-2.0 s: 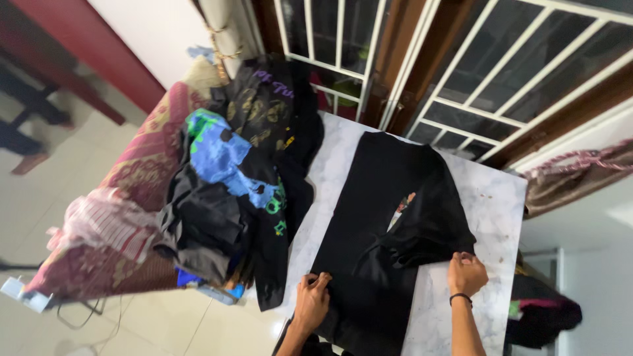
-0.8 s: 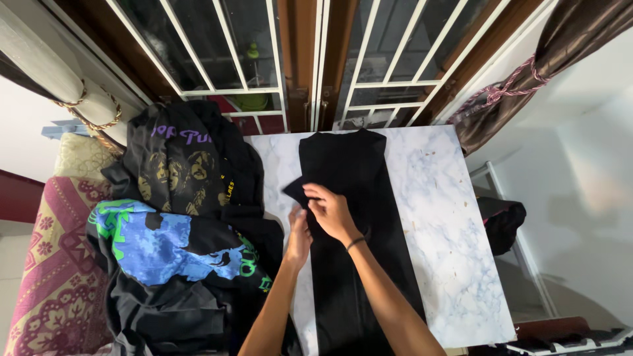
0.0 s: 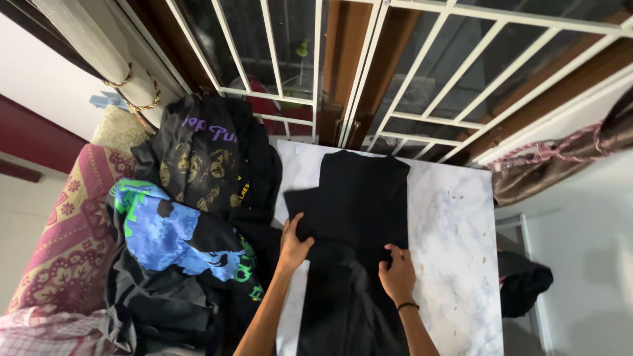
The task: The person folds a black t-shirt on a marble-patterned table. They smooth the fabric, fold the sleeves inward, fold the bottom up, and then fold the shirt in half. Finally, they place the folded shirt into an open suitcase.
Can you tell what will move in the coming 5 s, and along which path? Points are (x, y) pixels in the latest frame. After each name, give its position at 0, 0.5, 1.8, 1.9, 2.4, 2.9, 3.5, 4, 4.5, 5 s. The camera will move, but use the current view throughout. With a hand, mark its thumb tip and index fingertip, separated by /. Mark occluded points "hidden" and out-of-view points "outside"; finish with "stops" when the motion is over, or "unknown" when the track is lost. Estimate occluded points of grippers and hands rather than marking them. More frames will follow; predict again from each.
black t-shirt: (354, 252) (356, 245) (355, 246) (355, 247) (363, 247) (362, 242) (361, 244) (359, 251) (360, 263) (362, 263)
left hand: (312, 239)/(302, 212) (301, 223)/(291, 208) (297, 239)/(293, 231) (297, 239)/(292, 231) (337, 235)/(330, 216) (364, 208)/(363, 190) (326, 195)/(313, 176) (337, 268)/(334, 266) (349, 309)/(342, 309) (354, 337)/(345, 328)
right hand: (385, 261)/(387, 247) (404, 178)/(406, 166) (398, 217)/(400, 203) (402, 218)/(404, 204) (385, 192)/(399, 176) (367, 197)/(373, 179) (382, 188)/(403, 169) (388, 195)/(407, 171) (399, 276)/(410, 258) (406, 329)/(416, 315)

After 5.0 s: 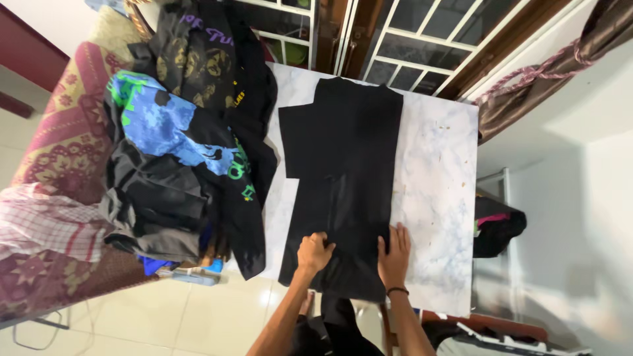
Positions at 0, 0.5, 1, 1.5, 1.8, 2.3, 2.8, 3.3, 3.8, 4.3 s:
black t-shirt: (346, 180) (340, 184) (336, 187) (339, 193) (350, 191) (344, 192) stops
left hand: (334, 244)/(327, 238) (324, 268)/(315, 263) (314, 276)/(306, 277) (319, 280)/(309, 281) (325, 282)/(315, 280) (320, 294)/(311, 284) (317, 287)/(312, 279) (322, 279)/(311, 263) (321, 268)/(317, 258) (330, 250)/(326, 240)
right hand: (382, 237)/(392, 226) (373, 286)/(380, 290) (368, 294)/(375, 295) (371, 297)/(378, 298) (384, 295)/(392, 295) (357, 257)/(361, 241) (357, 261)/(363, 246) (362, 277)/(369, 264) (357, 258)/(372, 241) (347, 258)/(357, 239)

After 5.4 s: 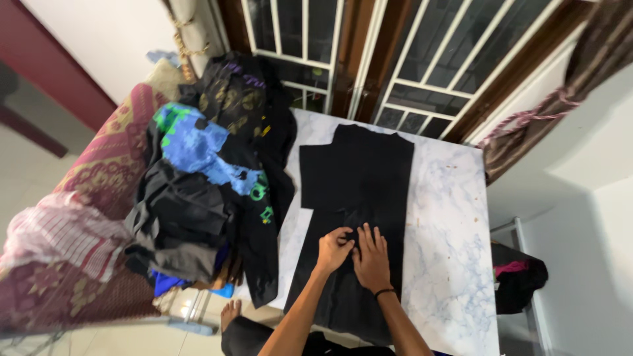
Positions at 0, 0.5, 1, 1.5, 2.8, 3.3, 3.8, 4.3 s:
left hand: (353, 241)/(350, 229) (352, 246)/(348, 236) (350, 241)/(352, 225) (362, 246)/(362, 226) (356, 236)/(354, 223) (341, 248)/(346, 231) (331, 240)/(334, 229) (314, 206)/(309, 204)
right hand: (356, 249)/(361, 229) (356, 247)/(361, 228) (373, 251)/(378, 233) (373, 248)/(381, 229) (381, 236)/(394, 221) (383, 253)/(393, 237) (372, 258)/(373, 238) (375, 257)/(384, 243)

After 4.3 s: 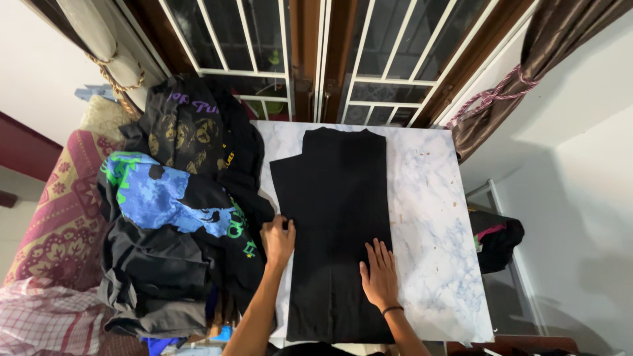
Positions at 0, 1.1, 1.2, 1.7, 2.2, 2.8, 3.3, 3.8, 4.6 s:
left hand: (291, 222)/(285, 220) (332, 263)/(327, 263) (331, 262)/(326, 265) (331, 282)/(325, 283) (333, 295)/(326, 295) (334, 306)/(328, 305) (337, 325)/(327, 327) (335, 332)/(324, 328) (331, 275)/(325, 276)
right hand: (362, 261)/(369, 244) (359, 261)/(367, 241) (358, 262)/(366, 241) (377, 297)/(383, 284) (388, 303)/(395, 301) (391, 311)/(400, 308) (395, 330)/(398, 328) (394, 336)/(397, 333) (369, 278)/(361, 273)

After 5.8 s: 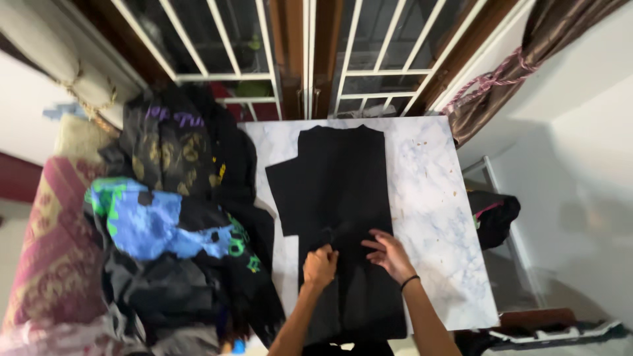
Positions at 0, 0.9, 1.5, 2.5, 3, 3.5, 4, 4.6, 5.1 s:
black t-shirt: (343, 225) (333, 208) (340, 216) (345, 214) (345, 211) (346, 204) stops
left hand: (337, 250)/(331, 256) (273, 171)/(270, 164) (275, 168)/(270, 164) (380, 157)/(381, 152) (383, 154)/(384, 149) (351, 166)/(342, 148) (354, 160)/(338, 139) (377, 177)/(366, 157) (355, 159)/(338, 139)
right hand: (379, 235)/(372, 229) (292, 231)/(289, 216) (287, 225)/(286, 217) (379, 222)/(384, 221) (387, 218)/(389, 218) (341, 228)/(343, 206) (337, 233)/(335, 210) (364, 236)/(370, 213) (365, 234)/(372, 212)

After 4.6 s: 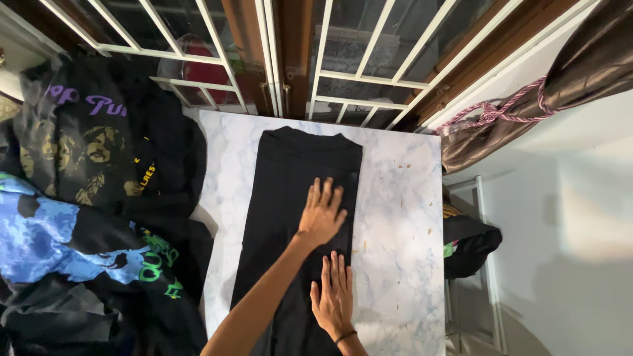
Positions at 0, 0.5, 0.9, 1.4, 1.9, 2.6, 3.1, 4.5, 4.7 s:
black t-shirt: (299, 242) (305, 242) (299, 253) (301, 273) (288, 280) (300, 270) (294, 280) (294, 281) (294, 286)
left hand: (345, 212)/(338, 186) (324, 186)/(309, 158) (302, 279)/(292, 254) outside outside (302, 352)/(294, 327) outside outside outside
right hand: (315, 283)/(327, 257) (317, 281)/(329, 257) (315, 285)/(328, 260) outside/(320, 344) outside outside outside outside outside

